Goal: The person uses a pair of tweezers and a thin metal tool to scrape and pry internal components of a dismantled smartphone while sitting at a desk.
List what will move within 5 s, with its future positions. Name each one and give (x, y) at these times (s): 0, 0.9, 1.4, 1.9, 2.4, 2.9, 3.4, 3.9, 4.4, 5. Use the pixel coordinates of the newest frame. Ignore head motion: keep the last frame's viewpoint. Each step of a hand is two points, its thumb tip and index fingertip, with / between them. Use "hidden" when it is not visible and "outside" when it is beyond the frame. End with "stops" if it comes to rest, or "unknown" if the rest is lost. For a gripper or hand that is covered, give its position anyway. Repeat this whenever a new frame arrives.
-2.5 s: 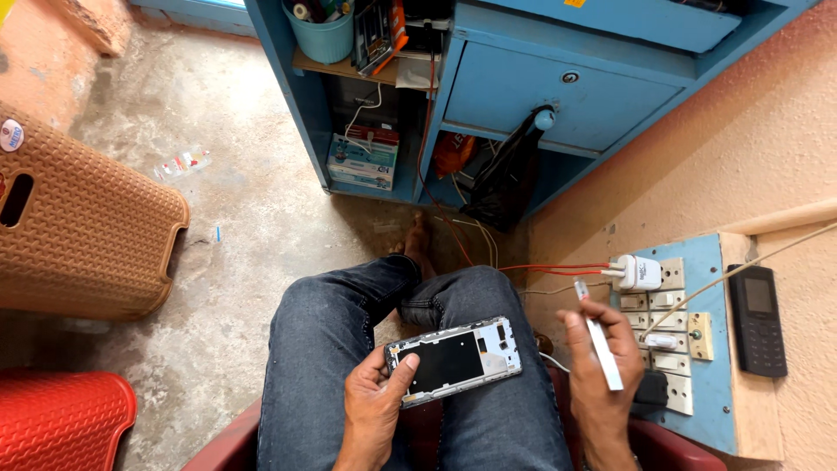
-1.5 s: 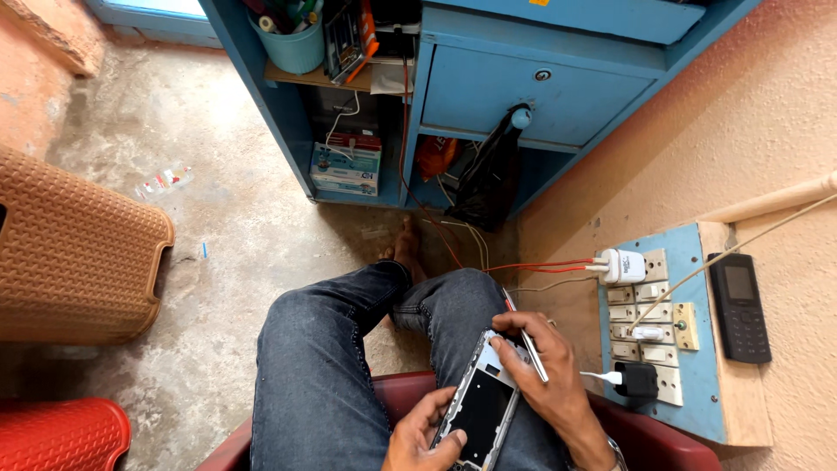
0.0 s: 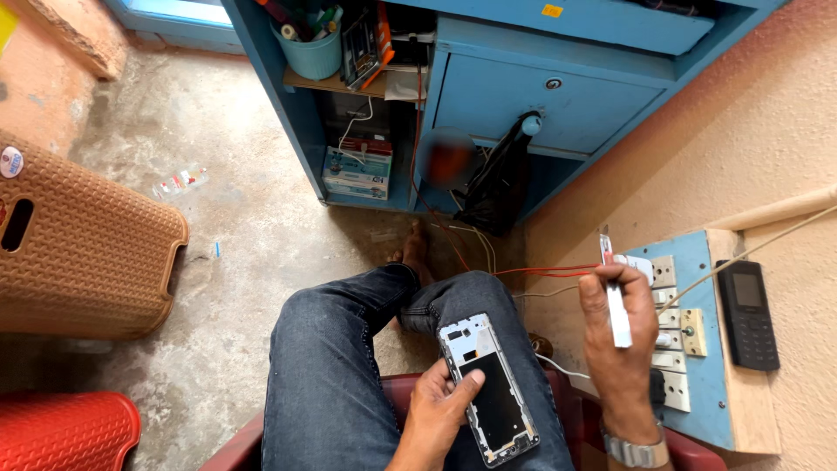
thin metal blade tool: (615, 290) (489, 378) (494, 377) (518, 365) (510, 369) (478, 383) (490, 380) (474, 385) (474, 380) (478, 378)
left hand: (477, 374)/(481, 364) (472, 368)/(480, 358) (473, 367)/(483, 360) (469, 368)/(478, 359) (469, 368)/(477, 356) (460, 370)/(472, 356) (468, 367)/(480, 358) stops
right hand: (589, 279)/(596, 267) (472, 371)/(471, 347) (475, 368)/(475, 344) (499, 350)/(502, 329) (488, 354)/(489, 330) (462, 373)/(463, 345) (472, 368)/(473, 345) (461, 372)/(460, 348) (463, 370)/(463, 343) (469, 367)/(468, 343)

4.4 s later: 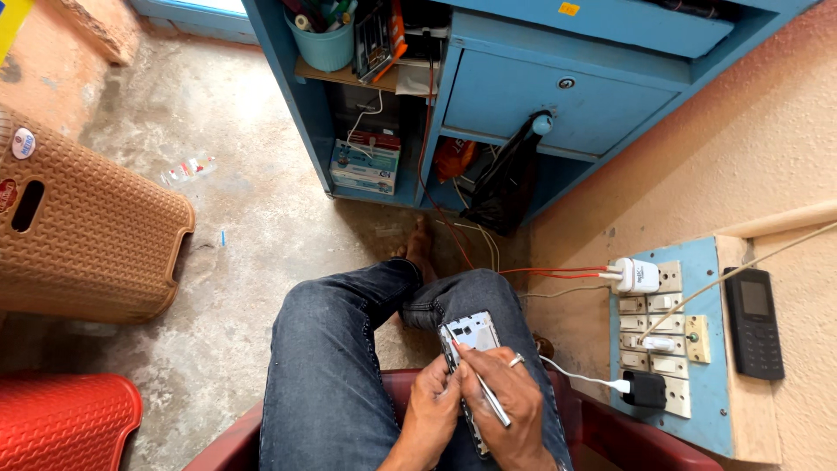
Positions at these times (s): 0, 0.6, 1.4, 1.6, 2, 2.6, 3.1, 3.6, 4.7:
thin metal blade tool: (479, 379) (483, 377) (514, 367) (510, 365) (512, 363) (514, 363) (513, 363) (512, 361) (507, 365)
right hand: (469, 369)/(469, 343) (474, 366)/(474, 342) (501, 350)/(502, 330) (498, 351)/(499, 331) (498, 349)/(498, 329) (502, 347)/(504, 329) (500, 347)/(502, 326) (496, 348)/(498, 327) (494, 350)/(495, 329)

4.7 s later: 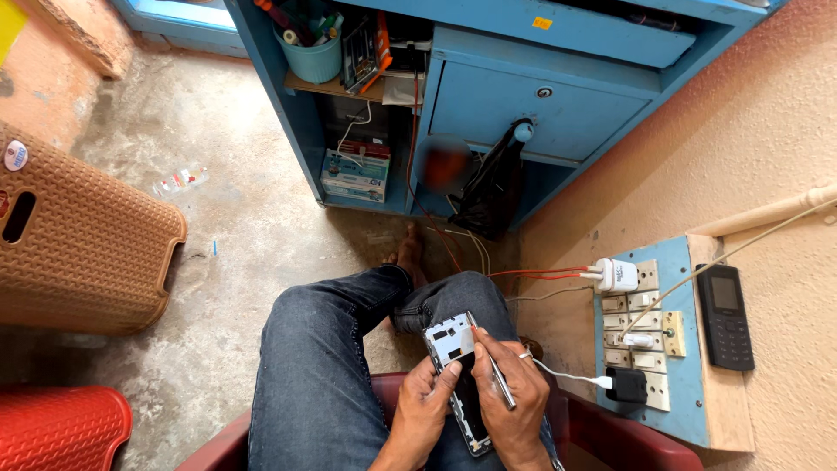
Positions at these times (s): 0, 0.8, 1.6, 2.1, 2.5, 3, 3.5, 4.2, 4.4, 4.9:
thin metal blade tool: (492, 364) (503, 375) (515, 355) (512, 355) (491, 367) stops
left hand: (456, 364)/(469, 356) (455, 331)/(459, 330) (471, 319)/(467, 315) (345, 285)/(360, 297) (437, 350)/(438, 338) (447, 341)/(452, 332) stops
right hand: (479, 350)/(480, 328) (491, 362)/(482, 345) (506, 340)/(501, 325) (503, 341)/(501, 321) (471, 353)/(475, 333) (465, 350)/(469, 332) (463, 355)/(469, 339) (459, 357)/(461, 339) (462, 356)/(464, 337) (465, 354)/(469, 337)

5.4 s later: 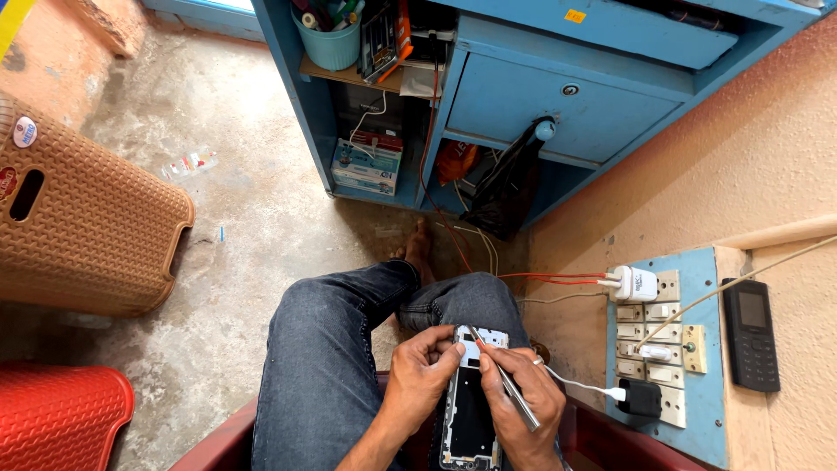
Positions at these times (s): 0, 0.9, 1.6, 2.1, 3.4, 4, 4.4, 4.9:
dismantled smartphone frame: (475, 402) hidden (484, 417) (480, 422) (472, 410) (493, 396) (472, 329) (476, 328)
thin metal blade tool: (506, 381) (624, 354) (566, 369) (553, 357) (534, 351) (530, 348) (530, 371) (500, 383)
left hand: (462, 346)/(461, 329) (454, 405)/(455, 375) (441, 382)/(443, 360) (440, 383)/(443, 363) (433, 374)/(435, 357) (454, 401)/(454, 359) (452, 370)/(451, 343) (452, 365)/(453, 338)
right hand: (481, 359)/(488, 345) (631, 349)/(623, 332) (537, 360)/(532, 335) (519, 357)/(522, 331) (512, 371)/(506, 323) (512, 372)/(499, 324) (518, 361)/(512, 320) (481, 368)/(482, 343)

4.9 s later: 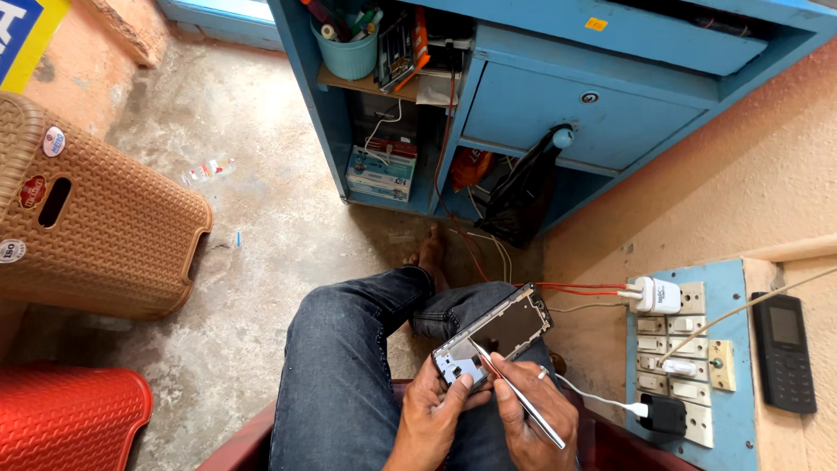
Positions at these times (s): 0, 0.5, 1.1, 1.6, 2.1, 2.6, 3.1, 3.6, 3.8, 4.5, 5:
dismantled smartphone frame: (493, 339) (495, 337) (485, 342) (482, 347) (482, 349) (484, 349) (481, 348) (481, 347) (483, 346) (477, 348) (475, 348)
thin metal blade tool: (519, 396) (505, 403) (570, 372) (566, 357) (569, 357) (555, 361) (549, 356) (540, 363) (548, 358) (539, 364) (531, 367)
left hand: (469, 376)/(469, 348) (468, 373)/(471, 350) (456, 375)/(458, 349) (451, 374)/(454, 348) stops
right hand: (499, 380)/(500, 354) (486, 384)/(485, 360) (552, 356)/(553, 334) (548, 342)/(550, 324) (548, 340)/(550, 321) (532, 342)/(530, 323) (530, 340)/(526, 321) (525, 340)/(520, 322) (525, 340)/(522, 320) (522, 341)/(522, 322) (519, 342)/(518, 323)

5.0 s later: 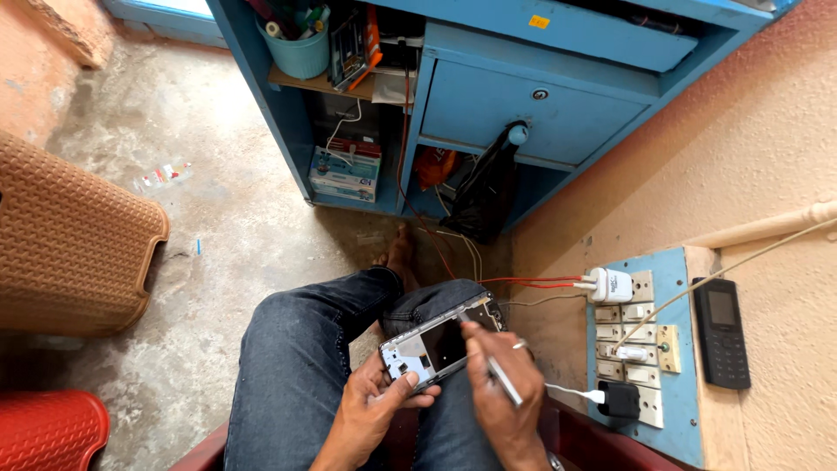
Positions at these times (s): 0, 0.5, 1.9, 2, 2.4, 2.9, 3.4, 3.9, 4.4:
dismantled smartphone frame: (442, 347) (444, 347) (449, 378) (449, 378) (447, 378) (446, 373) (439, 359) stops
thin metal blade tool: (493, 362) (484, 367) (579, 387) (581, 387) (579, 387) (571, 377) (507, 371) (488, 376) (492, 378)
left hand: (413, 373)/(419, 349) (413, 373)/(420, 349) (390, 405)/(408, 370) (386, 406)/(405, 373) (379, 408)/(401, 372) (382, 402)/(401, 369) (405, 384)/(412, 358) stops
right hand: (481, 338)/(480, 319) (467, 344)/(465, 325) (541, 371)/(547, 346) (543, 374)/(549, 349) (540, 376)/(548, 350) (531, 363)/(542, 339) (488, 353)/(485, 331) (464, 354)/(465, 333) (462, 355)/(464, 335)

